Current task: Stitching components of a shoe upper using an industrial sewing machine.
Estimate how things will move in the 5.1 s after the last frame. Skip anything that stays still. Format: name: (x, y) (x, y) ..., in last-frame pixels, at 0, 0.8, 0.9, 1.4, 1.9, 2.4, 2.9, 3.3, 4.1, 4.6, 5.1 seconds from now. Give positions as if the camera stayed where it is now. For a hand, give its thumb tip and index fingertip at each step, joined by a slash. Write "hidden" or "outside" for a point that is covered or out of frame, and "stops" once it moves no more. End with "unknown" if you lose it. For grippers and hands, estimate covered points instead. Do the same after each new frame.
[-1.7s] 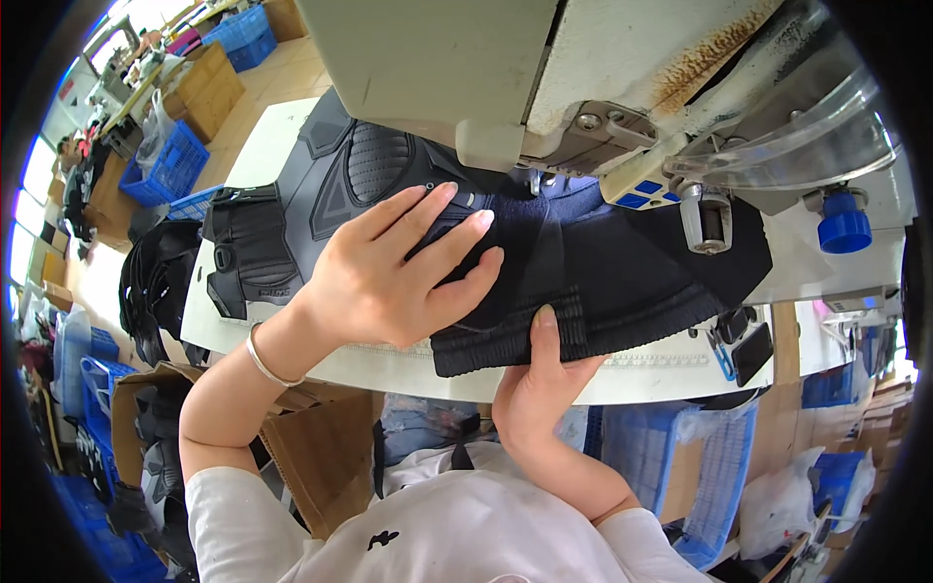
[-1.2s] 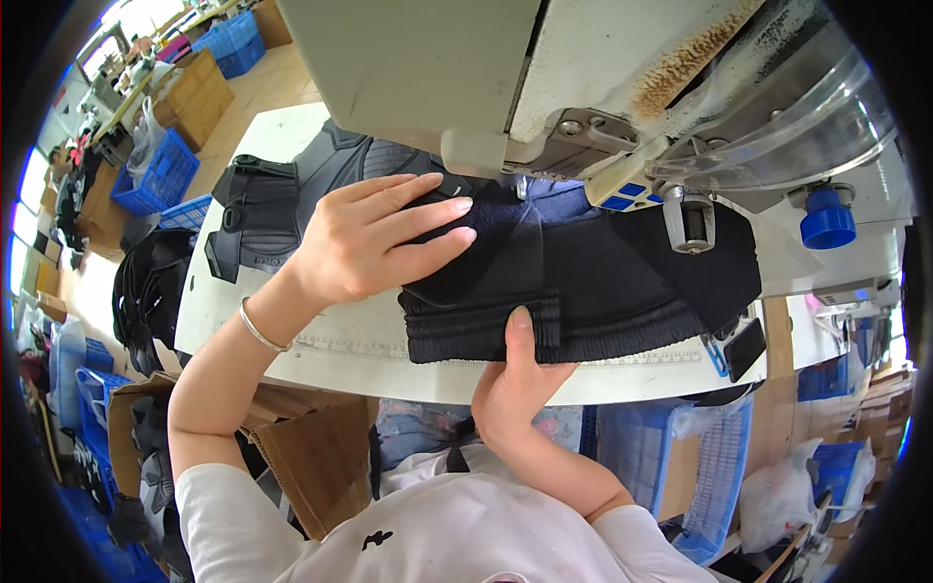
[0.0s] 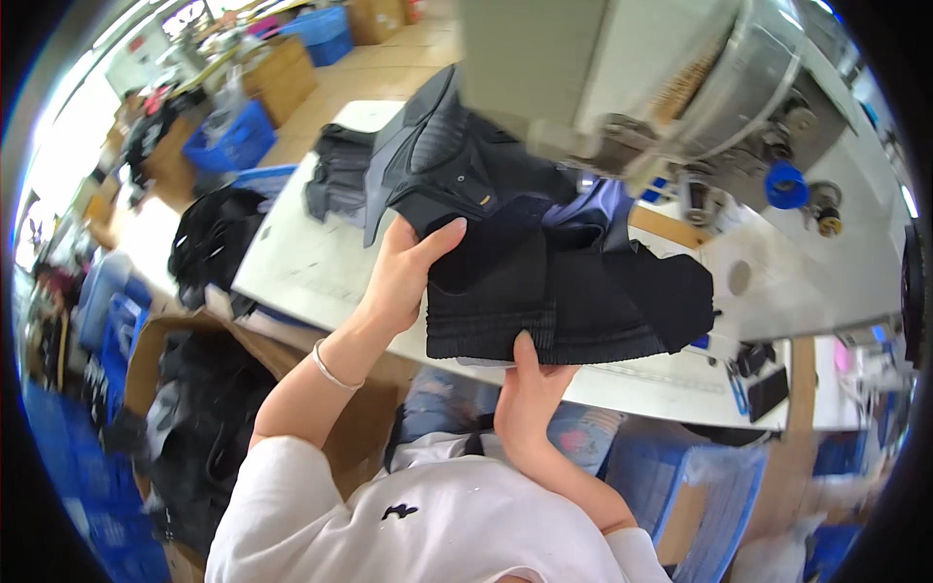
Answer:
black shoe upper with ribbed cuff: (503, 240) (170, 433) (202, 439) stops
large cardboard box of black uppers: (219, 423) (219, 423) (219, 423) (219, 423) (233, 545) (273, 518) (250, 509) (229, 512) (241, 463) (246, 447) (249, 452)
left hand: (460, 221)/(458, 191) (148, 459)/(142, 446) (181, 463)/(173, 462) (207, 496)/(174, 486) (308, 558)/(287, 552) (305, 553)/(287, 549) (309, 559)/(297, 557) (314, 558)/(302, 559) (316, 569)/(306, 566) (326, 582)/(318, 576) outside/(323, 581)
right hand: (511, 341)/(568, 314) (453, 501)/(442, 478) (458, 528)/(448, 509) (516, 547)/(512, 532) (512, 490)/(504, 482) (448, 503)/(440, 495) (544, 503)/(536, 494) (451, 364)/(428, 333) (458, 356)/(428, 328) (476, 371)/(450, 333) (479, 375)/(453, 346)

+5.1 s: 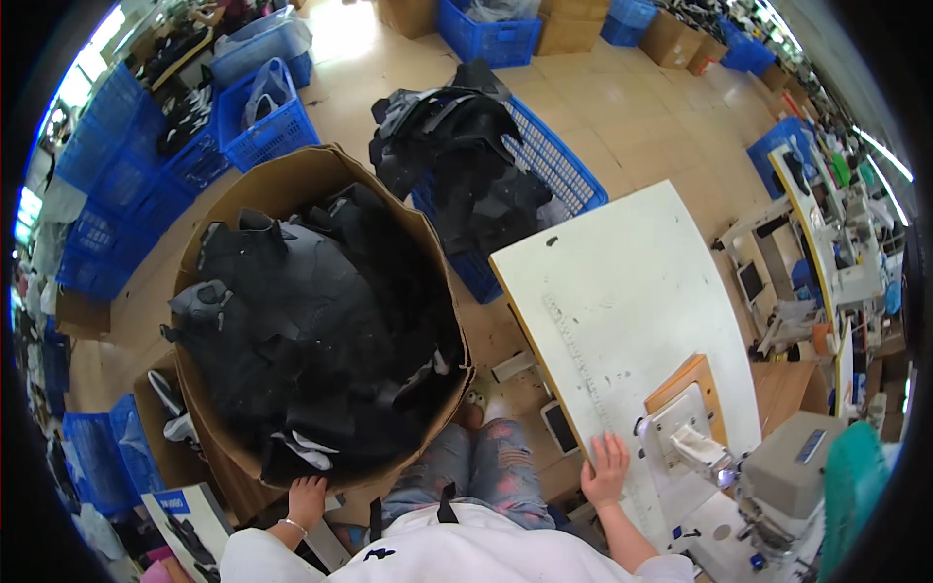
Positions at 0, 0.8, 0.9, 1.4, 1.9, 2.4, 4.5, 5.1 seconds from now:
large cardboard box of black uppers: (321, 321) (310, 321) (313, 316) (274, 312) (370, 303) stops
stack of black shoe panels: (430, 131) (430, 131) (430, 131) (430, 131) (430, 131) (430, 131) (436, 166) (442, 32)
left hand: (326, 496)/(327, 488) (440, 366)/(443, 349) (432, 367)/(436, 355) (339, 416)/(342, 405) (340, 203)/(340, 203) (384, 116)/(376, 120) (414, 146)/(405, 132) (397, 26)/(395, 28)
right hand: (588, 465)/(596, 442) (585, 461)/(590, 437) (583, 463)/(589, 438) (582, 465)/(590, 435) (493, 267)/(500, 253) (444, 143)/(463, 140) (464, 194)/(501, 205) (430, 41)/(469, 57)

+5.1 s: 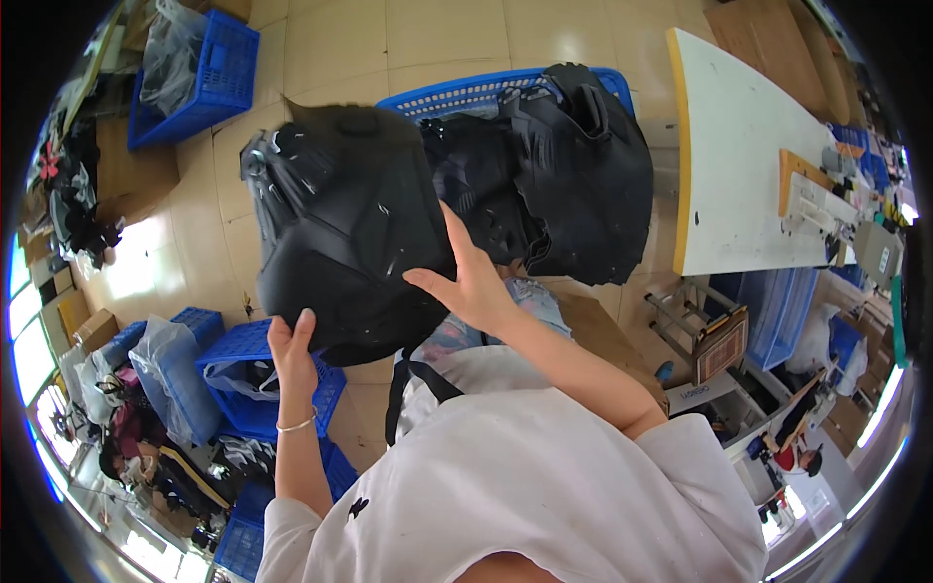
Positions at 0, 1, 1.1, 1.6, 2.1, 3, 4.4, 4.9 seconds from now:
stack of black shoe panels: (350, 226) (607, 104) stops
stack of black shoe panels: (474, 182) (474, 189) (478, 191) (485, 185) (478, 185) (361, 212) (628, 209) (618, 214)
left hand: (311, 304)/(309, 304) (452, 205)/(429, 214) (462, 206)/(443, 221) (477, 198)/(439, 212) (466, 203)/(460, 218) (302, 264)/(274, 232) (672, 270)/(659, 303) (532, 260)/(539, 256)
right hand: (417, 275)/(450, 200) (646, 242)/(672, 212) (644, 256)/(669, 229) (625, 331)/(637, 314) (615, 293)/(638, 266) (581, 228)/(609, 191) (687, 274)/(707, 258) (689, 303)/(702, 317)

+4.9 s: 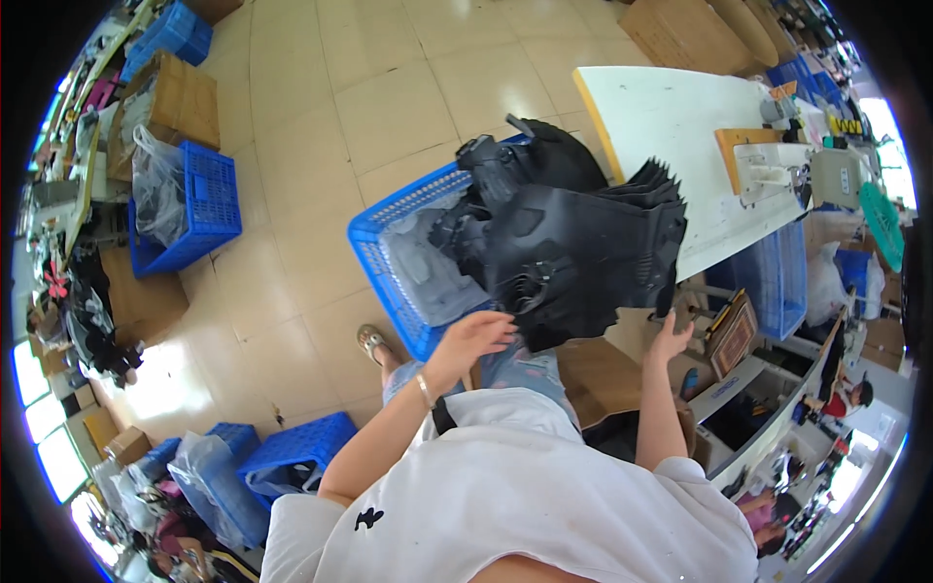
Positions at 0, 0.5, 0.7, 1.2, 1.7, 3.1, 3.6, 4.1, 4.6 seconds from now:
left hand: (501, 328)/(510, 322) (293, 402)/(294, 406) (317, 303)/(319, 296) (265, 167)/(266, 170) (317, 40)/(320, 45) outside (706, 31)/(701, 32) (705, 55)/(688, 58) (720, 57)/(703, 54)
right hand: (672, 313)/(690, 320) (457, 403)/(463, 389) (446, 395)/(450, 392) (415, 177)/(412, 157) (407, 100)/(409, 90) (678, 44)/(675, 47) (788, 98)/(790, 96) (792, 113)/(794, 113) (792, 110)/(794, 110)

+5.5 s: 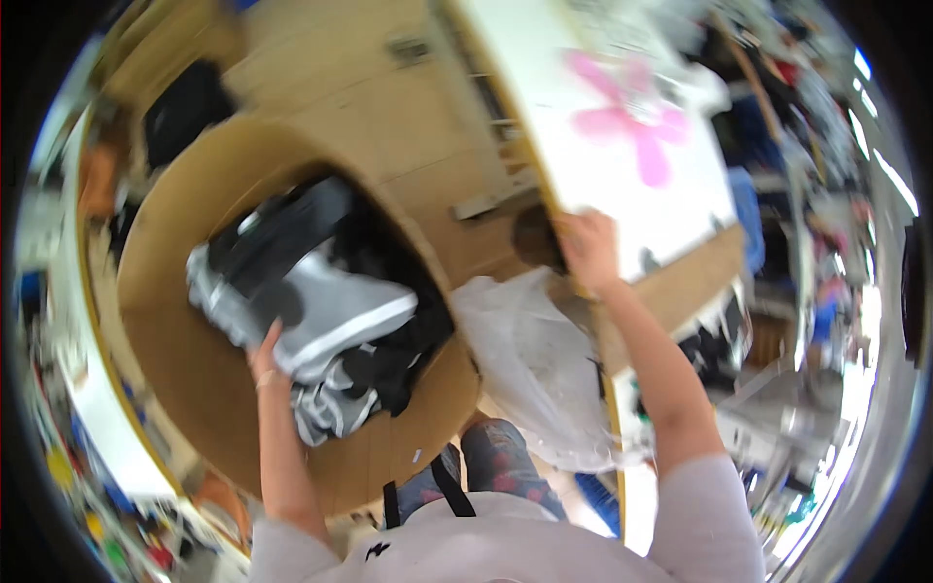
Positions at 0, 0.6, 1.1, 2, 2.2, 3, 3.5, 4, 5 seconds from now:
bunch of grey, white and black uppers: (299, 284) (411, 372) (877, 206) (741, 237) stops
bunch of grey, white and black uppers: (357, 382) (357, 382) (357, 382) (357, 382) (357, 382) (356, 363) (368, 383) (341, 389) (369, 346)
left hand: (280, 325)/(269, 314) (256, 492)/(264, 405) unknown
right hand: (570, 238)/(561, 220) (670, 301)/(686, 288) (635, 317)/(662, 292) (640, 401)/(656, 377) (654, 384)/(665, 359) (619, 287)/(631, 260) (622, 293)/(634, 263) stops

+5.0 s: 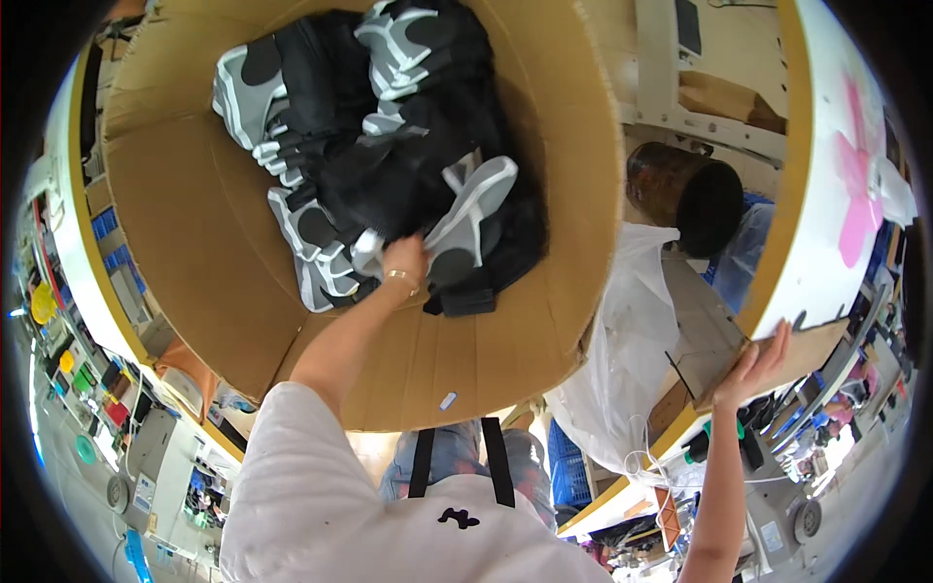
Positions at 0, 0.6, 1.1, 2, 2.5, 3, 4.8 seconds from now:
bunch of grey, white and black uppers: (430, 226) (334, 449) hidden (842, 360) (863, 414) hidden hidden
bunch of grey, white and black uppers: (313, 240) (313, 240) (313, 240) (313, 240) (313, 240) (313, 240) (341, 243)
left hand: (427, 256)/(421, 242) (248, 419)/(211, 393) unknown
right hand: (759, 346)/(784, 322) (733, 318)/(768, 305) (684, 499)/(719, 483) (644, 463)/(647, 447) (693, 460)/(705, 443) (759, 437)/(771, 420) (762, 337)/(794, 327)

